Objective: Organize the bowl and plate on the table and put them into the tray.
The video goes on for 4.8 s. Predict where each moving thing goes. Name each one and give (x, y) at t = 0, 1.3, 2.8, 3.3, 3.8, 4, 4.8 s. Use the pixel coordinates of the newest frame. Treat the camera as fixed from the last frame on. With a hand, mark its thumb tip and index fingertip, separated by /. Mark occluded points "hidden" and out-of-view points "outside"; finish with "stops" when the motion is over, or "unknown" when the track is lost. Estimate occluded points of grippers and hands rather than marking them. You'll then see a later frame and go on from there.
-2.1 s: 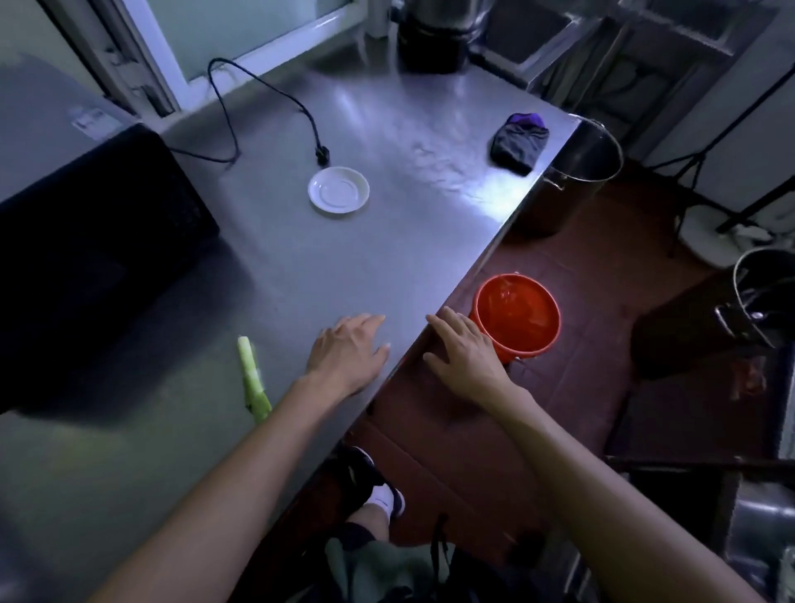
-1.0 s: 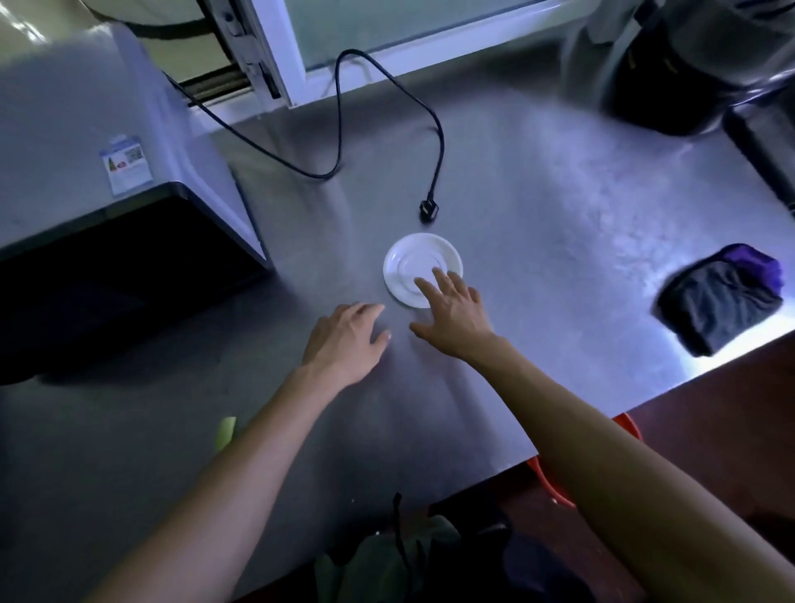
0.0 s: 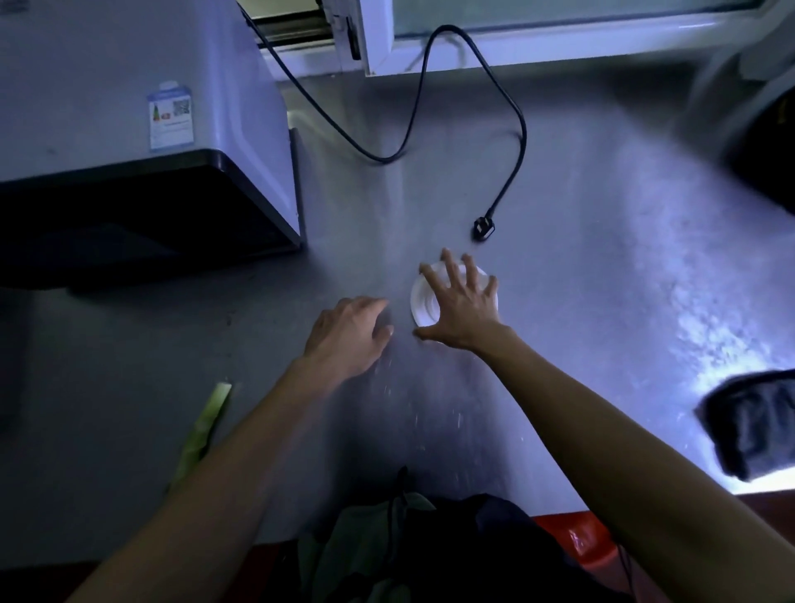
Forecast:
small white plate: (452, 300) (274, 452) (164, 542) outside outside outside outside
green vegetable stalk: (197, 441) (194, 441) outside outside outside outside outside
left hand: (387, 325)/(381, 303) (196, 452)/(190, 435) outside outside outside outside outside
right hand: (413, 336)/(426, 265) (235, 500)/(242, 420) outside/(120, 527) outside outside outside outside

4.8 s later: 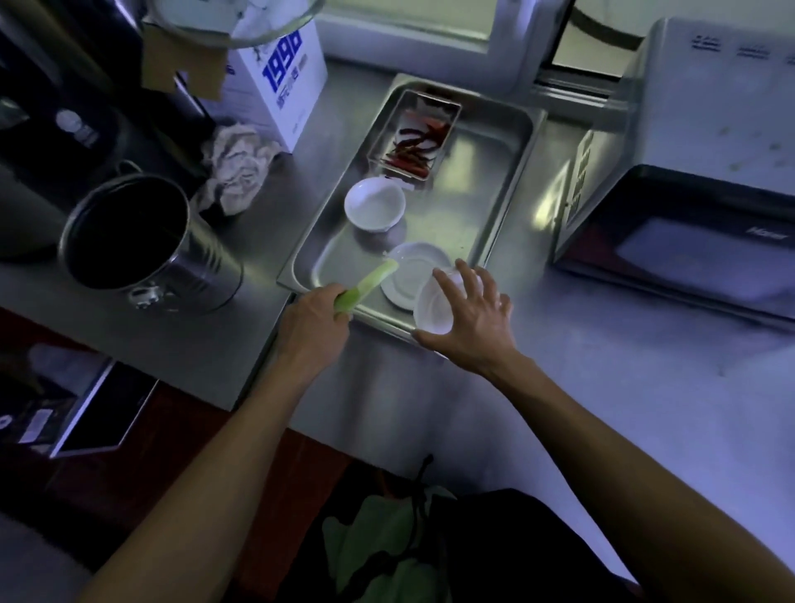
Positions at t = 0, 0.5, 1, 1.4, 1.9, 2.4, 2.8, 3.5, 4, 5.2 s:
small white plate: (451, 307) (427, 265) (415, 274) (415, 276) (415, 276) (415, 276) (415, 276) (415, 276) (415, 276) hidden
green vegetable stalk: (347, 300) (346, 244) (354, 242) (364, 246) (406, 262) (410, 271) (398, 268) (408, 269) (408, 269) hidden
left hand: (346, 312)/(345, 299) (342, 252)/(345, 236) (351, 248)/(355, 230) (359, 251)/(363, 234) (405, 267)/(409, 250) (408, 274)/(417, 260) (385, 271)/(389, 264) (398, 302)/(403, 285) (565, 451)/(577, 420) outside
right hand: (417, 336)/(440, 272) (387, 281)/(417, 229) (373, 283)/(407, 239) (398, 269)/(421, 233) (434, 272)/(435, 245) (427, 281)/(426, 254) (420, 289)/(421, 256) (435, 324)/(450, 288) (611, 499)/(651, 459) outside

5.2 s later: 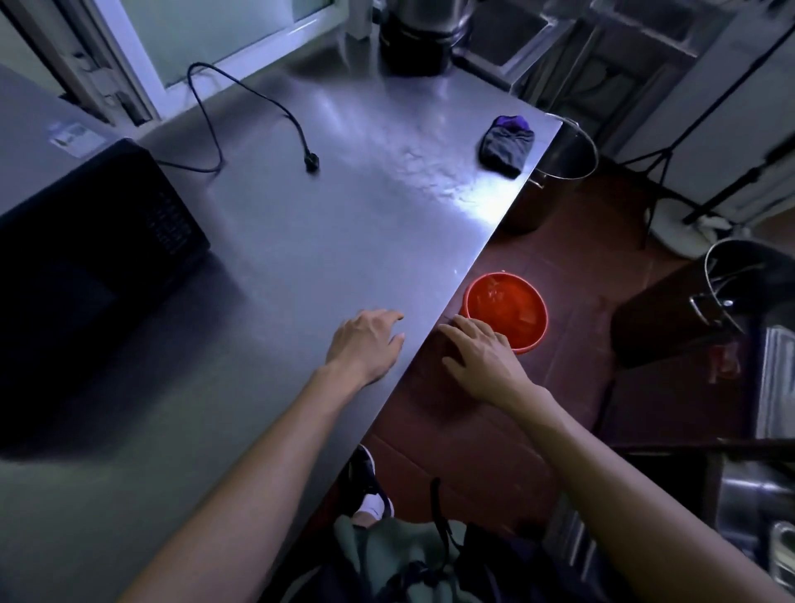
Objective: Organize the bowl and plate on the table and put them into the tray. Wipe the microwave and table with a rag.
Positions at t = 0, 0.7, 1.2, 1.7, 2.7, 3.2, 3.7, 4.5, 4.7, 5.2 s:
dark gray and purple rag: (507, 145) (507, 145) (507, 145) (507, 145) (503, 143) (535, 167) (572, 162) (532, 270) (519, 306) (417, 311)
left hand: (401, 330)/(397, 312) (460, 265)/(457, 254) (539, 209)/(531, 201) (530, 180)/(522, 166) (517, 169)/(498, 148) (539, 175)/(528, 161) (576, 171)/(565, 151) (540, 293)/(522, 267) (528, 334)/(506, 307) (426, 351)/(399, 318)
right hand: (447, 357)/(442, 321) (492, 286)/(489, 260) (567, 223)/(562, 199) (570, 194)/(563, 173) (522, 156)/(505, 136) (548, 171)/(534, 162) (588, 167)/(570, 154) (549, 266)/(525, 252) (535, 299)/(509, 287) (431, 301)/(406, 285)

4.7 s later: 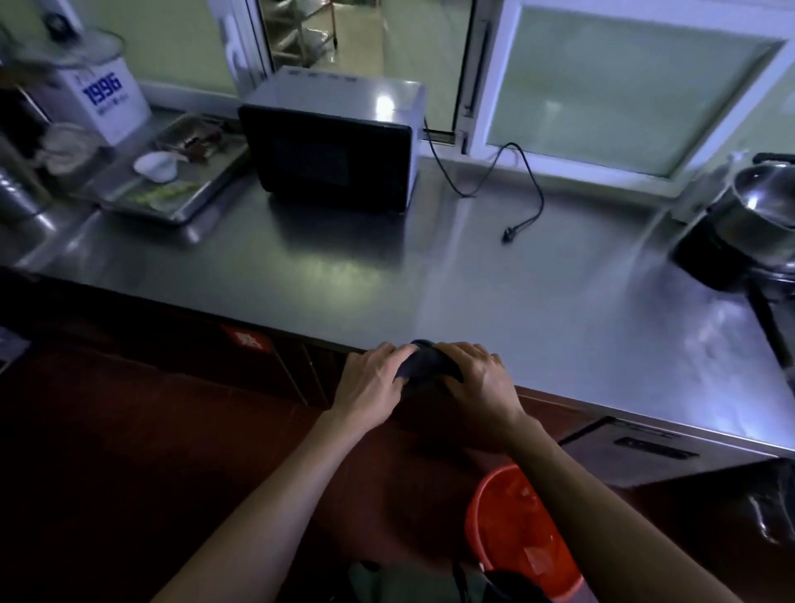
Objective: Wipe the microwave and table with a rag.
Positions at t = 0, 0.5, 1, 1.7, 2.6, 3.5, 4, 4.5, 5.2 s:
dark gray and purple rag: (427, 364) (373, 272) (381, 205) (378, 141) (388, 108) (367, 100) (305, 89) (273, 91) (287, 120)
left hand: (400, 374)/(412, 340) (346, 286)/(356, 254) (359, 209)/(369, 185) (360, 146)/(369, 125) (371, 115)/(372, 96) (307, 98)/(310, 89) (245, 91)/(249, 92) (232, 96)/(240, 89) (252, 95)/(261, 89)
right hand: (440, 373)/(434, 340) (385, 279)/(382, 251) (395, 210)/(393, 186) (393, 148)/(387, 119) (389, 110)/(396, 93) (345, 107)/(361, 93) (283, 95)/(297, 85) (253, 103)/(267, 92) (279, 132)/(286, 113)

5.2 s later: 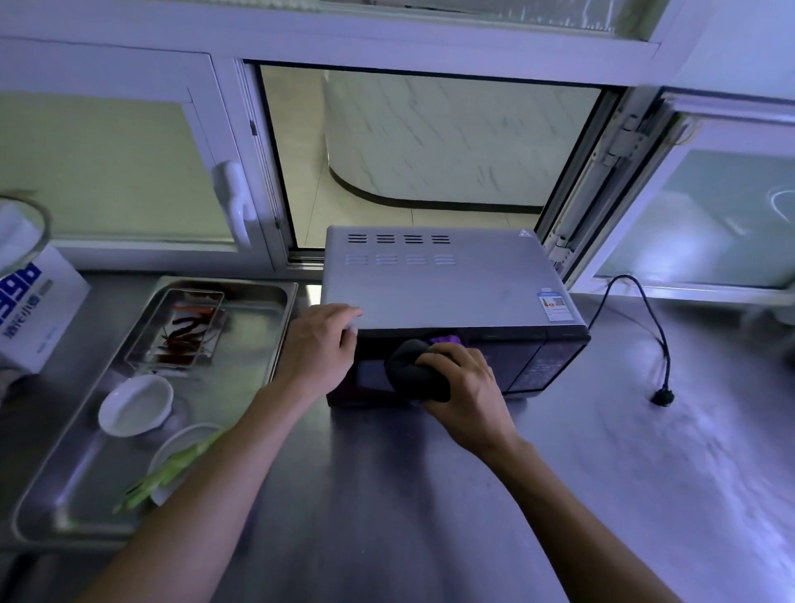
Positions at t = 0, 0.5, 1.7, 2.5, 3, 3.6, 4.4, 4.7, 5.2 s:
dark gray and purple rag: (422, 366) (442, 319) (353, 241) (477, 243) (525, 254) (520, 298) (347, 323) (398, 338) (511, 392)
left hand: (349, 329)/(358, 314) (376, 312)/(381, 298) (313, 280)/(320, 264) (438, 275)/(438, 260) (485, 285)/(481, 271) (427, 319)/(423, 304) (275, 357)/(280, 340) (318, 363)/(325, 345) (449, 381)/(452, 360)
right hand: (423, 397)/(423, 359) (446, 347)/(437, 309) (340, 251)/(342, 238) (467, 255)/(466, 241) (524, 270)/(520, 255) (498, 313)/(500, 296) (339, 358)/(339, 325) (405, 379)/(390, 349) (523, 426)/(523, 383)

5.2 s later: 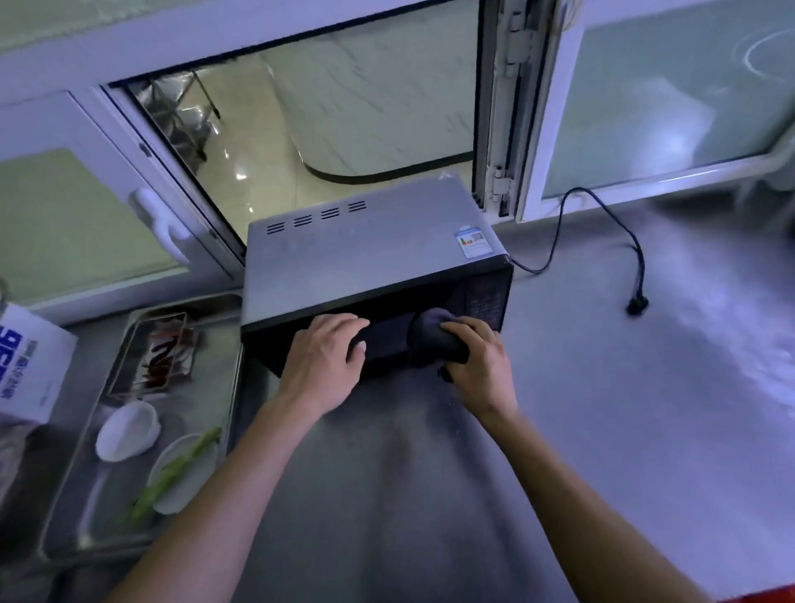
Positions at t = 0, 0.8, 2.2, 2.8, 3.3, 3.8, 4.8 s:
dark gray and purple rag: (437, 338) (413, 309) (380, 314) (498, 282) (361, 346) (287, 376) (488, 314)
left hand: (360, 344)/(364, 323) (285, 322)/(303, 304) (353, 282)/(363, 280) (420, 282)/(426, 276) (304, 321)/(321, 307) (269, 353)/(295, 338) (417, 314)/(433, 298)
right hand: (455, 369)/(447, 327) (389, 325)/(418, 296) (362, 305)/(392, 293) (490, 279)/(515, 275) (348, 341)/(373, 337) (274, 367)/(301, 363) (481, 313)/(500, 311)

